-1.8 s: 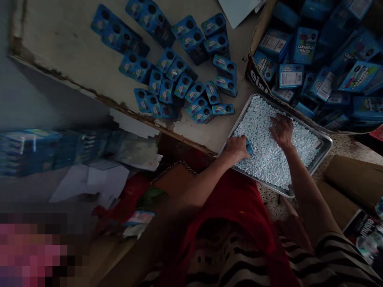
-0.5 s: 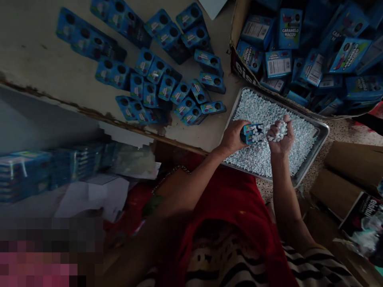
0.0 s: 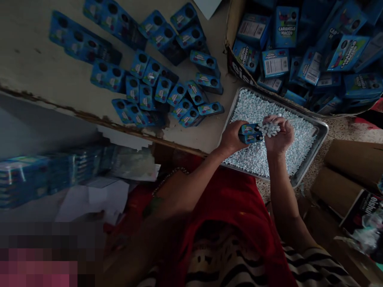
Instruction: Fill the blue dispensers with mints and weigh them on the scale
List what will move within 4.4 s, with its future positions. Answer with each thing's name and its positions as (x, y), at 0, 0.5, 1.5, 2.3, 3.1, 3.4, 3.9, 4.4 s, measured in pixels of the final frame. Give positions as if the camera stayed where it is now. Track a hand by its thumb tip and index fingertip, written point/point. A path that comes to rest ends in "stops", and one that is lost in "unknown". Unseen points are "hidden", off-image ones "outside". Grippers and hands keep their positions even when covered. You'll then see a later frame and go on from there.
pair of blue mint dispensers: (250, 134) (248, 132) (248, 136) (255, 134) (248, 136) (250, 138) (251, 137) (246, 142)
left hand: (248, 142)/(248, 125) (247, 140)/(246, 124) (251, 145)/(252, 128) (251, 141)/(254, 125) (248, 144)/(245, 127) (247, 147)/(249, 131) (249, 148)/(251, 131) (249, 152)/(245, 132)
right hand: (291, 119)/(275, 125) (280, 138)/(266, 137) (285, 131)/(272, 135) (257, 142)/(261, 134) (292, 130)/(281, 136) (284, 119)/(269, 132) (291, 126)/(285, 129) (268, 141)/(267, 140)

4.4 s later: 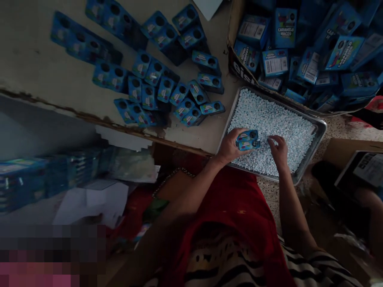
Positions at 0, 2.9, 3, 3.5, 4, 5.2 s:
pair of blue mint dispensers: (247, 140) (166, 121) stops
pair of blue mint dispensers: hidden (227, 139) (229, 138) (218, 130) (210, 144) (248, 137)
left hand: (250, 149)/(246, 130) (227, 144)/(218, 132) (229, 145)/(218, 134) (234, 138)/(213, 126) (220, 148)/(209, 141) (250, 145)/(251, 132)
right hand: (269, 139)/(268, 138) (226, 153)/(235, 131) (225, 153)/(236, 133) (217, 142)/(229, 122) (241, 121)/(238, 118) (268, 126)/(262, 127)

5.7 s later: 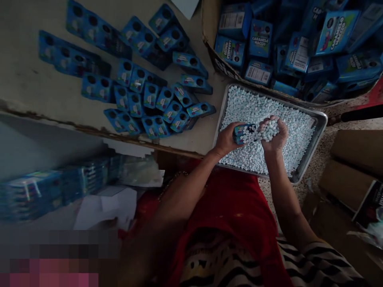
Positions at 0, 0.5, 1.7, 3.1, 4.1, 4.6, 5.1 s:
pair of blue mint dispensers: (244, 133) (242, 134) (234, 137) (233, 137) (240, 144) (237, 134) (240, 131)
left hand: (246, 143)/(242, 125) (239, 144)/(240, 126) (235, 147)/(229, 130) (235, 149)/(231, 130) (235, 153)/(238, 136) (242, 143)/(236, 124) (245, 141)/(235, 122)
right hand: (279, 119)/(269, 120) (280, 116)/(267, 122) (245, 146)/(250, 131) (245, 119)/(250, 111) (268, 119)/(251, 128) (267, 133)/(260, 145) (244, 147)/(250, 136)

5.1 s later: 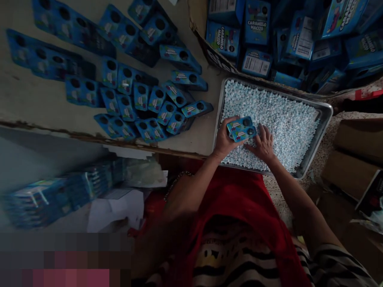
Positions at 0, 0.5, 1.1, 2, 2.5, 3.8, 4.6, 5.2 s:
pair of blue mint dispensers: (241, 129) (236, 128) (235, 132) (197, 137) (197, 117) (192, 115) stops
pair of blue mint dispensers: hidden hidden hidden hidden hidden hidden (190, 122) (170, 127)
left hand: (247, 140)/(236, 120) (242, 138)/(231, 119) (234, 145)/(234, 126) (215, 142)/(192, 132) (216, 118)/(189, 118) (195, 128)/(185, 123) (198, 134)/(184, 114) (174, 127)/(165, 119)
right hand: (246, 145)/(252, 132) (254, 132)/(258, 130) (242, 133)/(241, 123) (266, 135)/(270, 129) (261, 88)/(260, 85) (224, 26)/(243, 8) (208, 110)/(216, 110) unknown

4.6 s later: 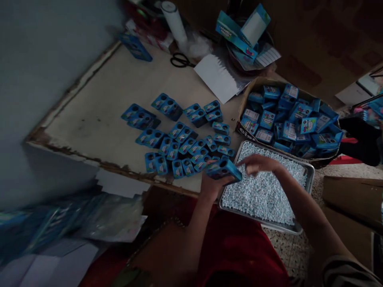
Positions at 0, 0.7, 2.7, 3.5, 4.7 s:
pair of blue mint dispensers: (224, 169) (208, 171) (221, 176) (216, 189) (254, 180)
left hand: (231, 178)/(218, 162) (214, 171)/(204, 164) (229, 179)/(212, 169) (225, 192)/(210, 182) (252, 187)/(253, 173)

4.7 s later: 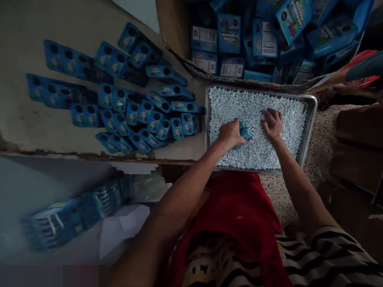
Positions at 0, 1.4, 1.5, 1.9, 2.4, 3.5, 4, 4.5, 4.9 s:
pair of blue mint dispensers: (242, 133) (227, 135) (224, 134) (234, 136) (235, 140) (227, 140) (229, 136) (222, 137) (225, 139)
left hand: (242, 142)/(239, 126) (231, 143)/(220, 127) (231, 144)/(219, 128) (234, 146)/(227, 130) (236, 148)/(231, 131) (225, 150)/(221, 134) (236, 143)/(224, 127) (231, 146)/(217, 129) (230, 146)/(218, 131)
right hand: (262, 119)/(262, 113) (246, 139)/(251, 128) (245, 139)/(250, 125) (256, 118)/(256, 120) (248, 124)/(240, 131) (247, 122)/(240, 131) (234, 135)/(229, 142) (237, 140)/(242, 127) (253, 118)/(246, 126)

